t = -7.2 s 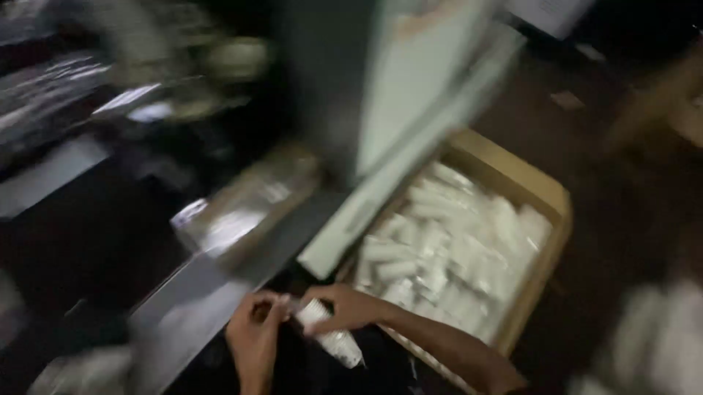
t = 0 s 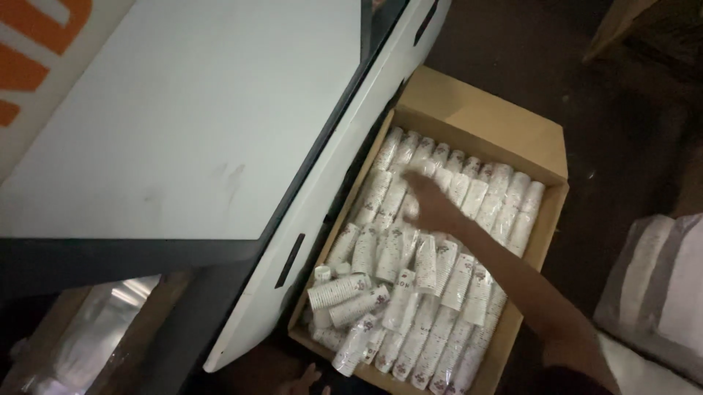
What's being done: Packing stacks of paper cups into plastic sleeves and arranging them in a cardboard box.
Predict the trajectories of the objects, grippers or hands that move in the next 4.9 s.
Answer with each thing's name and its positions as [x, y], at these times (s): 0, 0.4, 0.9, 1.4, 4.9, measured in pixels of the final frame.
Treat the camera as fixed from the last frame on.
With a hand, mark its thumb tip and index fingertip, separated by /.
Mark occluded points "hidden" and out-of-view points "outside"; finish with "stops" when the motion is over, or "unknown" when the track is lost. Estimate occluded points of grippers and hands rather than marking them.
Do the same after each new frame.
sleeved stack of paper cups: [390, 252] [394, 226] [405, 141] [410, 155] hidden
right hand: [405, 224]/[403, 183] [394, 236]/[393, 223] [394, 147]/[408, 111] [398, 158]/[416, 141] [465, 156]/[487, 144]

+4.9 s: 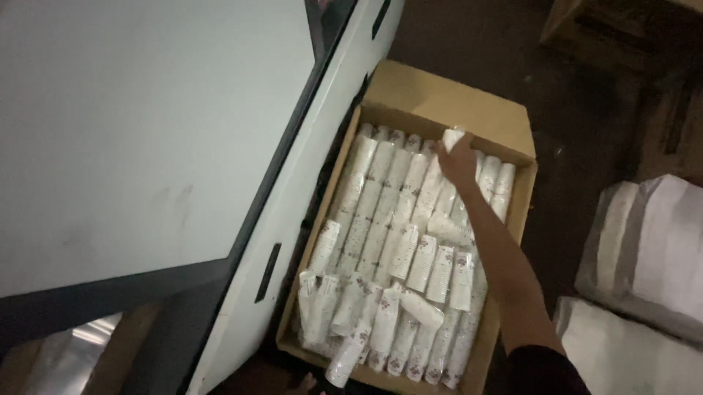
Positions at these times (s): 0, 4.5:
right hand: [425, 137]/[445, 121] [372, 178]/[377, 153]

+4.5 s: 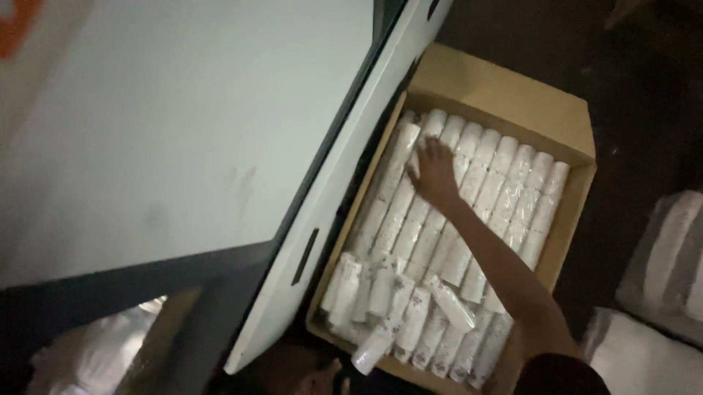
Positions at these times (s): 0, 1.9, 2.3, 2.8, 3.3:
sleeved stack of paper cups: [375, 346] [375, 346] [375, 346] [361, 313] [361, 284]
sleeved stack of paper cups: [413, 318] [413, 318] [413, 318] [392, 293] [384, 267]
right hand: [405, 176]/[414, 151] [383, 148]/[396, 119] [383, 165]/[392, 135] [362, 318]/[406, 276] [346, 302]/[379, 267]

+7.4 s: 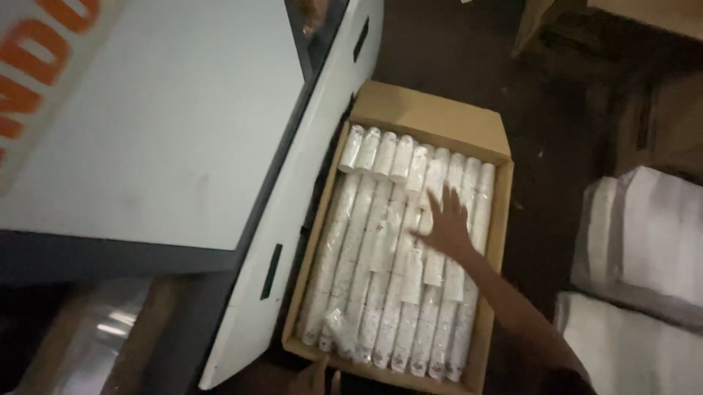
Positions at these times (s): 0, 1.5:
left hand: [337, 376]/[324, 356] [335, 392]/[322, 378]
right hand: [408, 232]/[431, 189] [453, 215]/[471, 185]

